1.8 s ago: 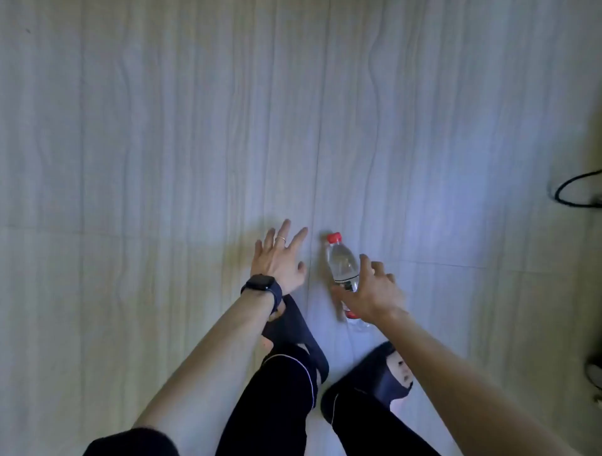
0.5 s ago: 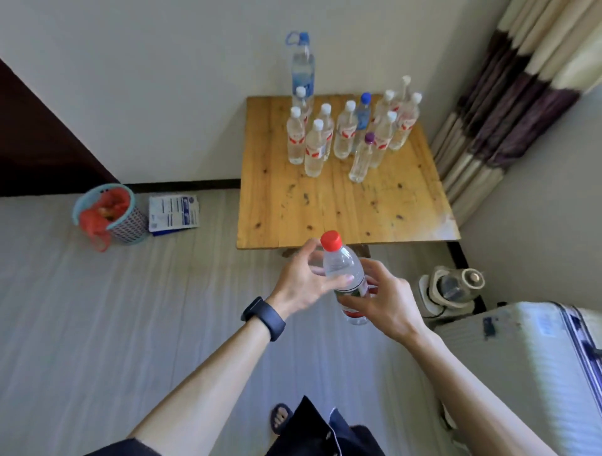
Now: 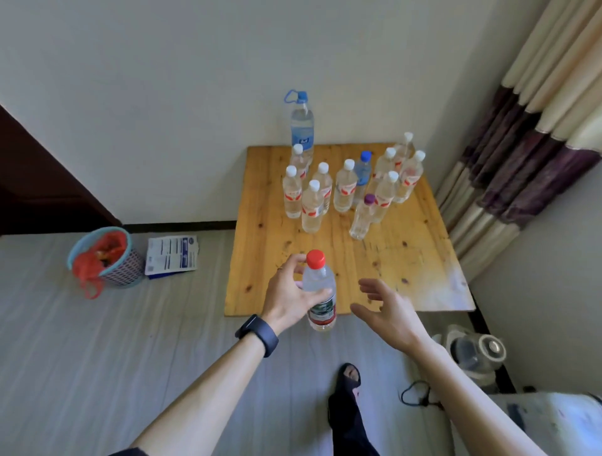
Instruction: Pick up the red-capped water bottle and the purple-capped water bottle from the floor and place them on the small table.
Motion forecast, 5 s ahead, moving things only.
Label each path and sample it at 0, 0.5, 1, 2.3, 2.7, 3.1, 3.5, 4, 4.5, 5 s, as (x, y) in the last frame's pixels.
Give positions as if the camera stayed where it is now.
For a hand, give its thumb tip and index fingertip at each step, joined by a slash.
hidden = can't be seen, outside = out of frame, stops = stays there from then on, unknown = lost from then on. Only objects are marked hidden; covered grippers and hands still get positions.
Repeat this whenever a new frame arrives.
red-capped water bottle: (320, 291) (324, 229) (326, 229) (498, 276) outside hidden hidden hidden hidden hidden
purple-capped water bottle: (363, 217) (363, 217) (366, 218) (546, 351) outside hidden hidden hidden hidden hidden
left hand: (332, 290)/(315, 263) (336, 240)/(321, 224) (338, 239)/(325, 217) (513, 293)/(500, 268) outside unknown
right hand: (352, 306)/(359, 284) (365, 220)/(384, 204) (355, 219)/(370, 210) (530, 337)/(568, 343) outside unknown

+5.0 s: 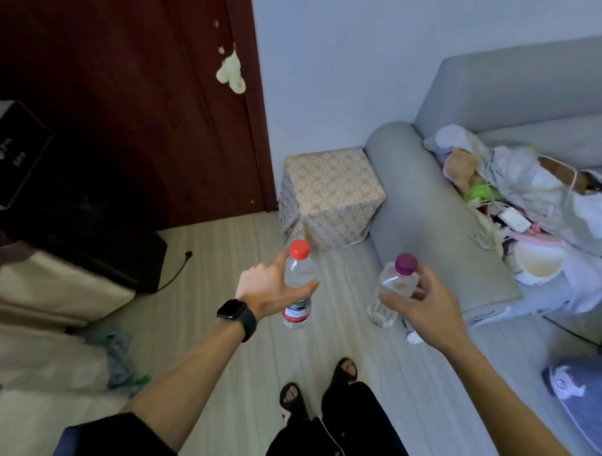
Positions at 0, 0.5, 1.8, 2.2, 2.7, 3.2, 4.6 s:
red-capped water bottle: (298, 285) (328, 184) (345, 138) (342, 141) (343, 136) (350, 116) (358, 97)
purple-capped water bottle: (393, 291) (399, 194) (366, 155) (365, 155) (366, 148) (364, 129) (368, 95)
left hand: (314, 278)/(291, 248) (338, 188)/(319, 174) (352, 148)/(337, 146) (350, 154)/(329, 150) (346, 146)/(335, 145) (355, 123)/(342, 122) (348, 112)/(336, 109)
right hand: (382, 297)/(398, 270) (393, 193)/(403, 178) (362, 161)/(365, 152) (362, 161)/(365, 152) (363, 149)/(364, 147) (360, 126)/(362, 123) (365, 119)/(361, 118)

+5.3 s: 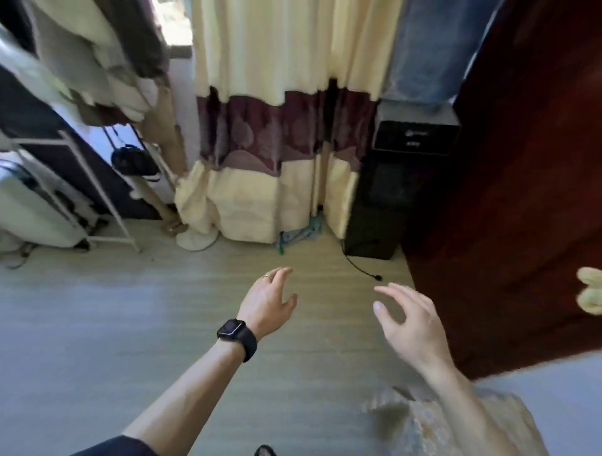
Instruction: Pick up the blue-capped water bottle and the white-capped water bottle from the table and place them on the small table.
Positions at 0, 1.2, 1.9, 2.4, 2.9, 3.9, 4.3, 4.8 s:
left hand: (296, 293)/(289, 266) outside outside outside outside outside outside outside
right hand: (375, 306)/(374, 292) outside outside outside outside outside outside outside

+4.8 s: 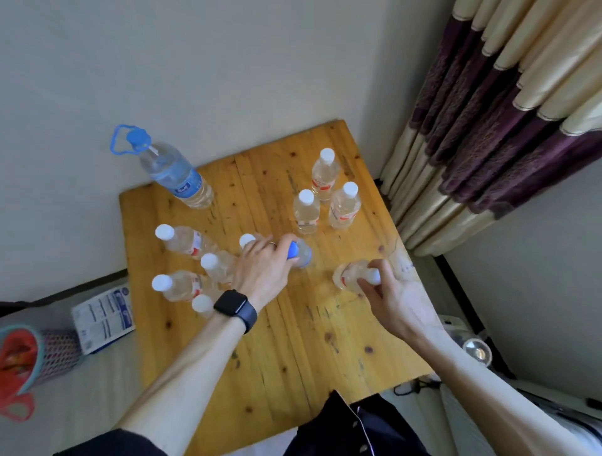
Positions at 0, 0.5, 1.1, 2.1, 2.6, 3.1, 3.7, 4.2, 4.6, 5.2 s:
small blue-capped water bottle: (298, 253) (319, 316) (325, 316) (398, 397) outside hidden hidden hidden hidden hidden
white-capped water bottle: (356, 276) (379, 315) (378, 316) outside outside hidden hidden hidden hidden hidden
left hand: (294, 257)/(290, 241) (318, 326)/(324, 305) (352, 326)/(332, 301) (425, 452)/(425, 412) outside unknown
right hand: (362, 280)/(372, 270) (387, 327)/(391, 308) (363, 332)/(378, 300) outside unknown

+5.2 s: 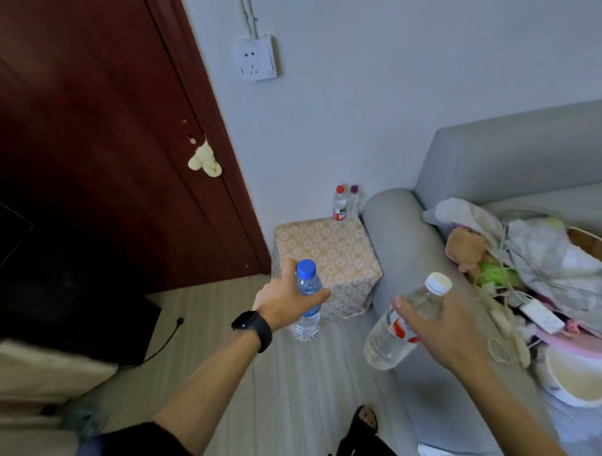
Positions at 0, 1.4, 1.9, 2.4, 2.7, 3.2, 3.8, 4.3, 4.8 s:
small blue-capped water bottle: (306, 301) (336, 221) (336, 221) (343, 209) (344, 206) stops
white-capped water bottle: (406, 322) (362, 217) (362, 217) (363, 205) (358, 199) (359, 201) (357, 201) (358, 196) (358, 196)
left hand: (329, 289)/(300, 277) (347, 224)/(335, 218) (344, 227)/(332, 216) (350, 213)/(338, 208) (352, 209)/(338, 205) (350, 209)/(341, 207) (347, 214)/(337, 206) (331, 175)/(325, 169) (289, 131)/(277, 122)
right hand: (395, 299)/(415, 299) (352, 224)/(363, 215) (355, 221)/(367, 215) (358, 208)/(365, 203) (352, 202)/(357, 197) (353, 203)/(358, 201) (353, 208)/(363, 202) (349, 171)/(350, 168) (330, 103)/(326, 99)

